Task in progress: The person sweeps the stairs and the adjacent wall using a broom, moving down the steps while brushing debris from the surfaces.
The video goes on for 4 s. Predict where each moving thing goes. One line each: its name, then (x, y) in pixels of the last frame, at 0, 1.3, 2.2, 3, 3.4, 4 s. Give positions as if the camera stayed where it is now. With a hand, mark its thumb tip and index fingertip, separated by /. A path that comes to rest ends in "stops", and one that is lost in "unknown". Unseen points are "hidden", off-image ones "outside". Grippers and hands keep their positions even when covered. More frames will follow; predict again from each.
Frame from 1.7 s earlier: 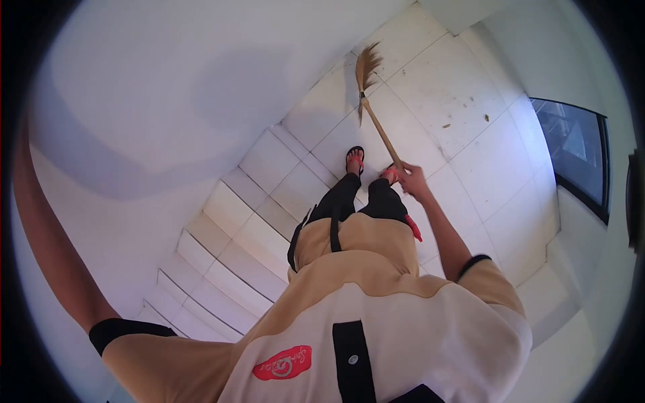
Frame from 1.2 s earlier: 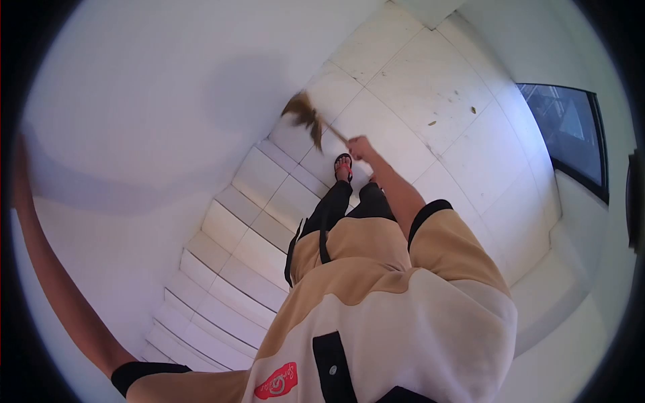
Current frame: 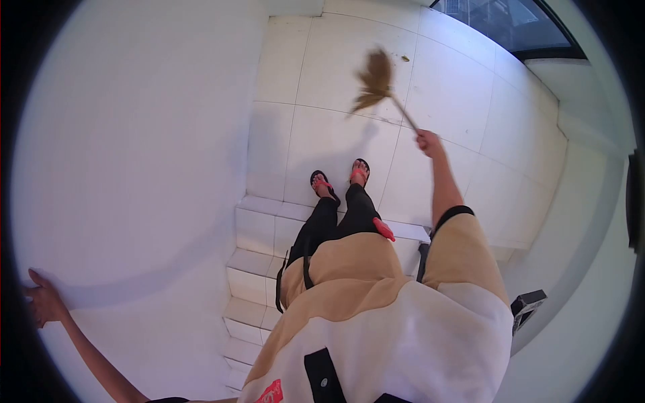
grass broom with wooden handle: (390, 96) (336, 137) (467, 157) (466, 213) (496, 244) (513, 196)
right hand: (418, 129)/(420, 134) (364, 202)/(360, 199) (461, 229)/(460, 231) (460, 275)/(459, 271) (480, 262)/(479, 259) (489, 252)/(487, 249)

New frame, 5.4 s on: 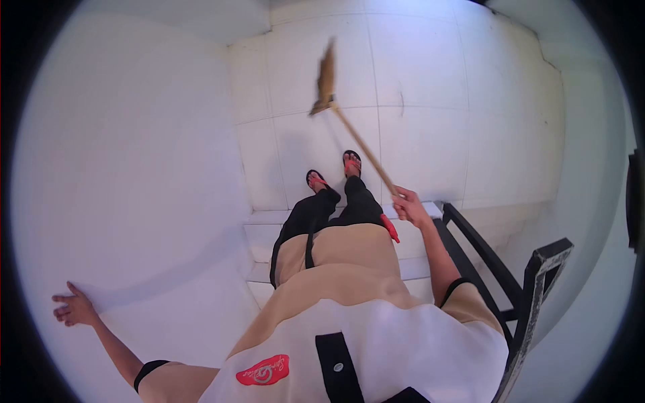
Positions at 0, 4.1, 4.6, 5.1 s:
grass broom with wooden handle: (340, 115) hidden outside outside

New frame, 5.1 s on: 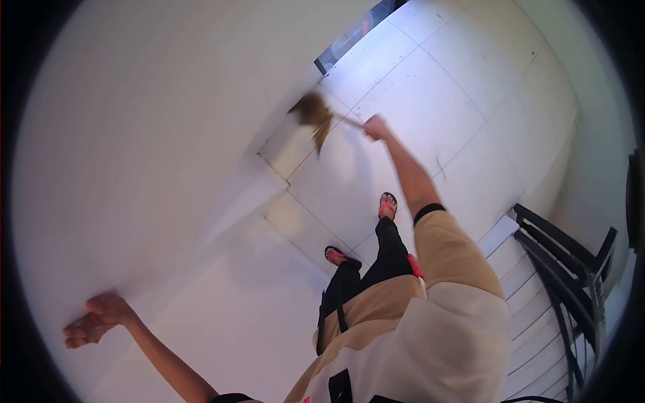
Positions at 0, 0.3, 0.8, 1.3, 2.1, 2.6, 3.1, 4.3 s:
grass broom with wooden handle: (331, 115) (451, 62) (339, 151) (485, 105) (524, 131) (352, 186) (539, 112) (493, 106)
right hand: (368, 132)/(368, 133) (447, 105)/(447, 107) (378, 183)/(375, 176) (484, 165)/(483, 166) (508, 180)/(509, 175) (383, 228)/(381, 218) (526, 142)/(523, 143) (480, 172)/(477, 174)

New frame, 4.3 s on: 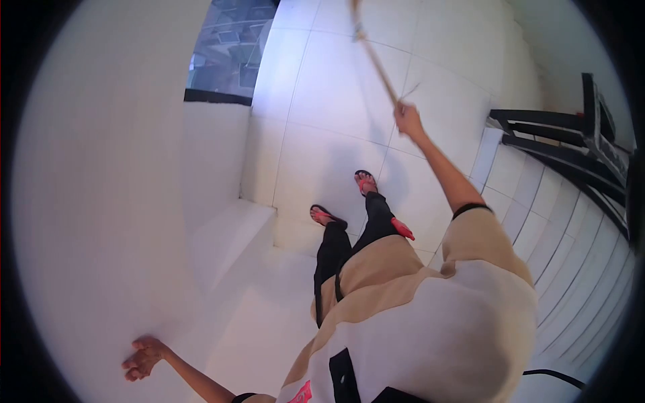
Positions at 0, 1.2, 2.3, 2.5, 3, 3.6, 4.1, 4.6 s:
grass broom with wooden handle: (365, 44) (437, 226) outside outside hidden hidden outside outside
right hand: (393, 109)/(394, 113) (433, 242)/(433, 249) (533, 23)/(531, 26) (540, 21)/(539, 25) (536, 4)/(535, 8) (555, 4)/(554, 7) outside outside

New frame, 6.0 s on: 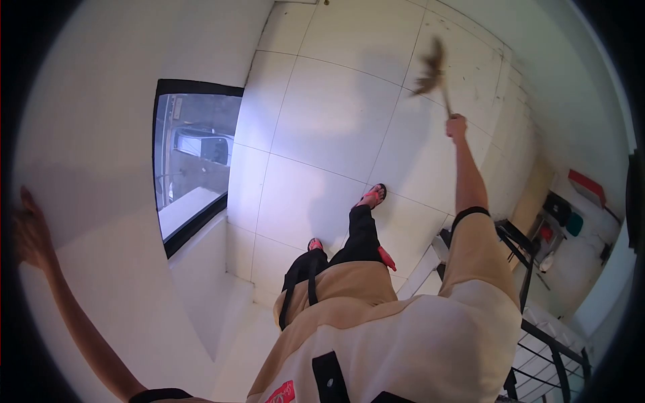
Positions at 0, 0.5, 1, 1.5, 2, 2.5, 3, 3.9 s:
grass broom with wooden handle: (443, 84) (303, 155) (467, 128) (427, 137) (281, 203) (465, 202) (367, 185) (502, 225)
right hand: (446, 122)/(447, 117) (354, 217)/(353, 205) (478, 167)/(478, 163) (434, 235)/(439, 225) (313, 231)/(313, 225) (412, 254)/(419, 251) (384, 230)/(382, 227) (478, 241)/(479, 241)

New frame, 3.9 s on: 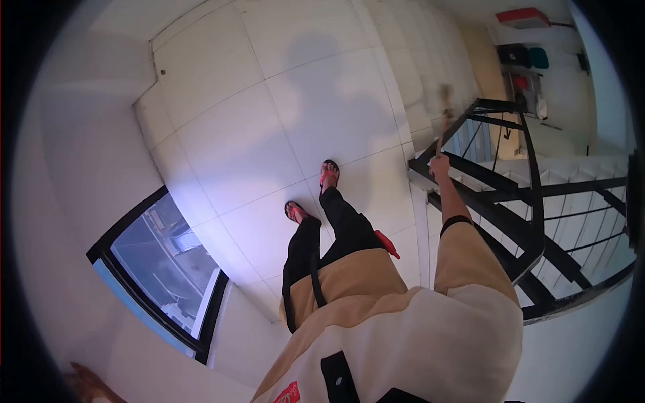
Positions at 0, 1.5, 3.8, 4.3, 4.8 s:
grass broom with wooden handle: (444, 124) (140, 114) hidden outside hidden
right hand: (431, 159)/(433, 157) (193, 146)/(194, 135) unknown

